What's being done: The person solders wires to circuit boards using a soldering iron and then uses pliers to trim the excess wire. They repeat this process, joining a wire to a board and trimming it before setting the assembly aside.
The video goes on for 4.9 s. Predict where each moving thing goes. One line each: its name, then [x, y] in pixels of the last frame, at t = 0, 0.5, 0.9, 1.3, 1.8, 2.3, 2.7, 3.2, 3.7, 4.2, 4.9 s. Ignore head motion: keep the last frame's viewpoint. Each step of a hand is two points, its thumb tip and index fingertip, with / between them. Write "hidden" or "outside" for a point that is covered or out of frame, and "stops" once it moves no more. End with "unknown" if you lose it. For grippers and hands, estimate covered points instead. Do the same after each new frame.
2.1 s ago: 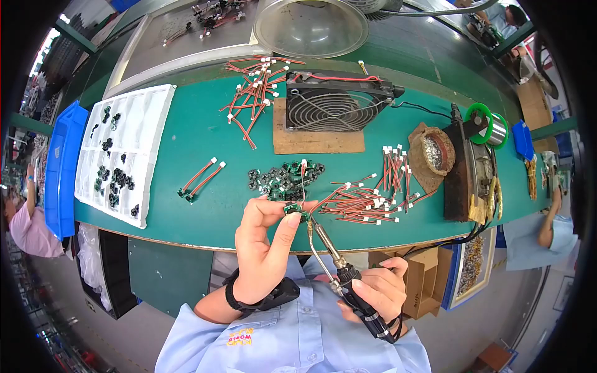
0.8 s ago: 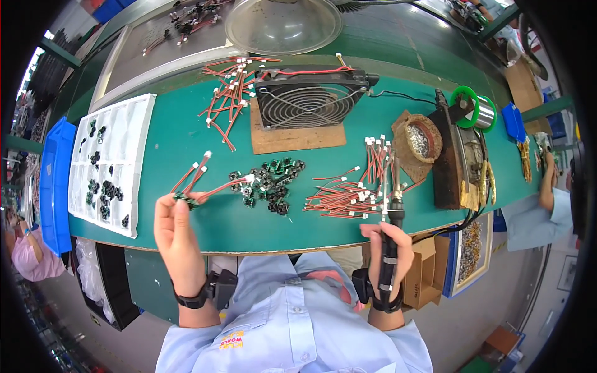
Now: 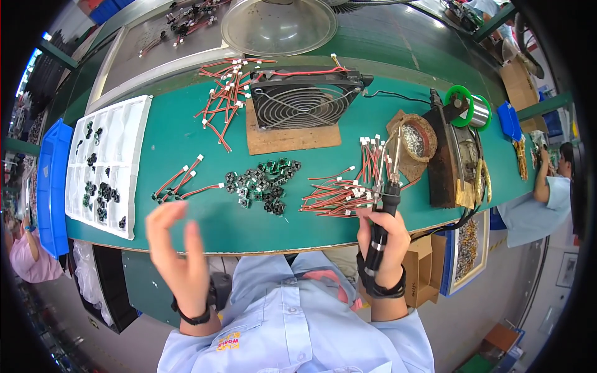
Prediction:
black soldering iron: [390, 198] [336, 229] [346, 226] [386, 211] [371, 215] [370, 212] [365, 209] [348, 209] [334, 212] stops
pile of small circuit boards: [264, 184] [264, 184] [264, 184] [265, 183] [276, 187] stops
small green circuit board: hidden hidden hidden hidden hidden [265, 233] [270, 232] [295, 261] stops
red wire with white connector: hidden [317, 250] [317, 255] hidden hidden hidden hidden [318, 263] [305, 268] stops
left hand: [184, 221]/[175, 205] [306, 259]/[308, 255] [305, 262]/[310, 255] [262, 219]/[251, 192] [254, 234]/[246, 214] [270, 242]/[260, 227] [267, 240]/[258, 225] [293, 260]/[296, 244] [280, 259]/[298, 245] stops
right hand: [359, 218]/[372, 213] [327, 271]/[323, 253] [322, 264]/[327, 251] [347, 248]/[372, 239] [340, 247]/[362, 238] [339, 246]/[358, 237] [337, 245]/[357, 232] [319, 265]/[347, 239] [301, 265]/[328, 255] stops

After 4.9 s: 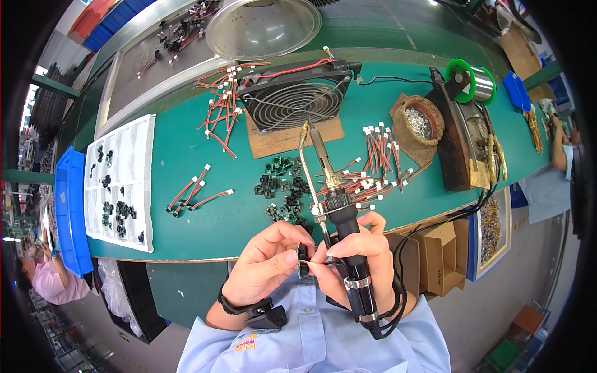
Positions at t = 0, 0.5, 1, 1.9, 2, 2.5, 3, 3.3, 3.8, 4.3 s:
black soldering iron: [340, 207] [333, 205] [335, 202] [332, 203] [343, 196] [370, 238] [349, 266] [350, 267] [348, 267] [347, 272]
small green circuit board: [302, 259] [301, 259] [302, 259] [304, 267] [305, 263] [283, 226] [285, 220] stops
red wire with white connector: [315, 263] [314, 263] [317, 260] [323, 261] [326, 253] [310, 207] [310, 198] stops
left hand: [291, 258]/[303, 242] [290, 256]/[302, 242] [293, 257]/[303, 243] [295, 264]/[296, 250] [297, 264]/[294, 248] [284, 227]/[272, 223] stops
right hand: [309, 263]/[336, 250] [307, 262]/[333, 244] [314, 262]/[332, 242] [317, 265]/[335, 240] [318, 261]/[336, 234] [349, 281]/[379, 243] [346, 292]/[348, 272] [346, 292]/[349, 272] [345, 292]/[347, 272] [344, 294]/[345, 279]

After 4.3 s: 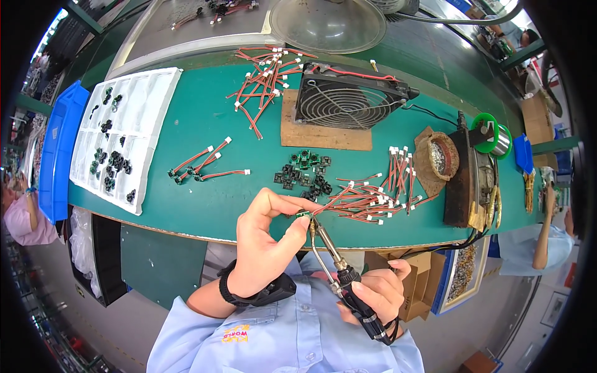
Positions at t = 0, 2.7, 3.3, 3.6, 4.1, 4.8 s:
black soldering iron: [348, 278] [350, 281] [428, 246] [427, 218] [365, 205] [394, 223]
small green circuit board: [304, 215] [304, 219] [303, 225] [257, 212] [274, 225] [333, 243]
red wire with white connector: [332, 200] [332, 198] [338, 211] [288, 189] [301, 201] [349, 230]
left hand: [305, 220]/[295, 213] [306, 223]/[294, 216] [299, 223]/[289, 217] [252, 211]/[243, 207] [268, 229]/[258, 215] [327, 261]/[346, 251]
right hand: [337, 299]/[348, 285] [341, 302]/[342, 296] [403, 255]/[430, 241] [404, 233]/[416, 223] [359, 233]/[356, 224] [360, 260]/[384, 257]

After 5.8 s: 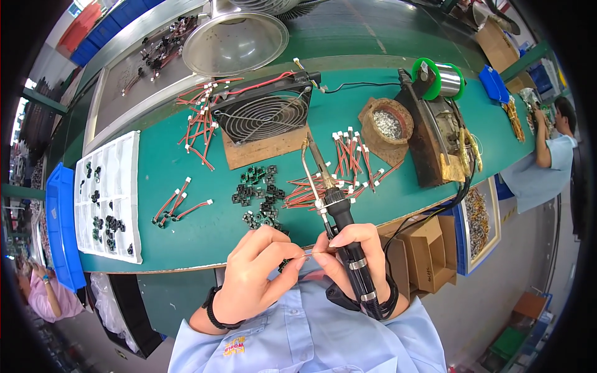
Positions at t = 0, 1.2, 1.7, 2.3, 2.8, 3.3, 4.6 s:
black soldering iron: [338, 203] [341, 192] [316, 200] [310, 202] [312, 202] [310, 203] [329, 194]
small green circuit board: [285, 265] [267, 233] [276, 249] [275, 250] [276, 249] [276, 252] [278, 257]
red wire with white connector: hidden [299, 227] [290, 244] [288, 246] [288, 247] [289, 249] [300, 240]
red wire with white connector: [309, 254] [312, 251] [296, 263] [293, 266] [295, 265] [296, 265] [303, 261]
left hand: [299, 263]/[297, 256] [264, 238]/[259, 214] [260, 248]/[275, 230] [260, 249]/[274, 228] [263, 250]/[275, 227] [262, 251]/[274, 230] [270, 256]/[272, 252]
right hand: [316, 257]/[335, 238] [312, 256]/[341, 228] [293, 263]/[315, 244] [286, 268]/[311, 247] [285, 268]/[313, 246] [287, 269]/[313, 246] [305, 260]/[326, 235]

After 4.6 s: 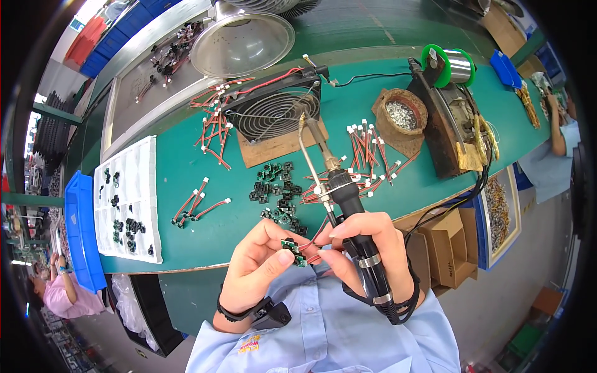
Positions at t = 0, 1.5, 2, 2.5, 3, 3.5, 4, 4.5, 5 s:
black soldering iron: [343, 187] [342, 262] [342, 263] [342, 265] [342, 268] [343, 267] [343, 268] [408, 210] [413, 176]
small green circuit board: [294, 252] [264, 217] [261, 219] [259, 219] [257, 220] [257, 220] [259, 221] [247, 224] [249, 237]
red wire with white connector: [316, 235] [265, 189] [260, 188] [259, 188] [259, 189] [258, 189] [260, 190] [264, 200] [276, 214]
red wire with white connector: [318, 256] [294, 196] [292, 194] [290, 195] [293, 194] [292, 194] [294, 195] [298, 207] [313, 235]
left hand: [285, 252]/[288, 248] [267, 220]/[258, 219] [268, 220]/[256, 223] [268, 222]/[255, 223] [266, 224]/[253, 225] [265, 224]/[255, 223] [266, 225]/[254, 223] [247, 223]/[244, 223] [241, 236]/[249, 231]
right hand: [321, 255]/[340, 229] [340, 294]/[346, 268] [341, 290]/[341, 270] [340, 291]/[340, 276] [341, 294]/[341, 278] [339, 296]/[346, 275] [340, 293]/[342, 278] [394, 237]/[413, 216] [407, 187]/[419, 164]

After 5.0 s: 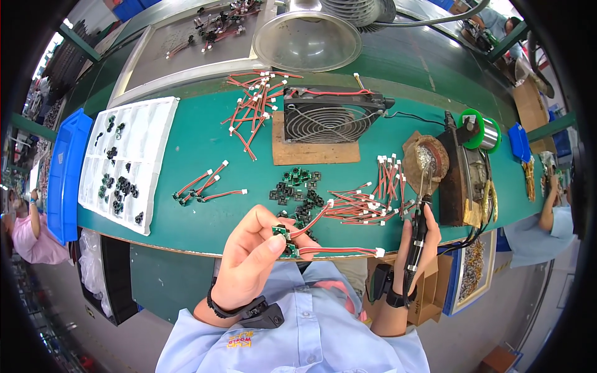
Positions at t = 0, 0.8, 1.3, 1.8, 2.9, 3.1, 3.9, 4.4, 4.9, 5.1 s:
black soldering iron: [421, 216] [379, 194] [363, 242] [365, 237] [373, 218] [373, 216] [371, 230] [356, 229] stops
small green circuit board: [285, 241] [198, 201] stops
red wire with white connector: [312, 222] [215, 188] stops
red wire with white connector: [340, 250] [222, 193] stops
red wire with white connector: hidden hidden [337, 259] [331, 269] [338, 267] [336, 262] [328, 277] stops
left hand: [277, 237]/[281, 232] [184, 208]/[179, 199] [322, 265]/[328, 258] [314, 272]/[319, 267] [314, 261]/[325, 253] [310, 248]/[324, 242] [308, 264]/[318, 256] [302, 264]/[317, 256] stops
right hand: [412, 224]/[429, 208] [358, 222]/[366, 208] [342, 275]/[350, 263] [337, 269]/[357, 267] [335, 270]/[366, 255] [334, 263]/[364, 255] [328, 277]/[362, 267] [319, 273]/[350, 268] [318, 273]/[347, 266] [318, 273]/[347, 265]

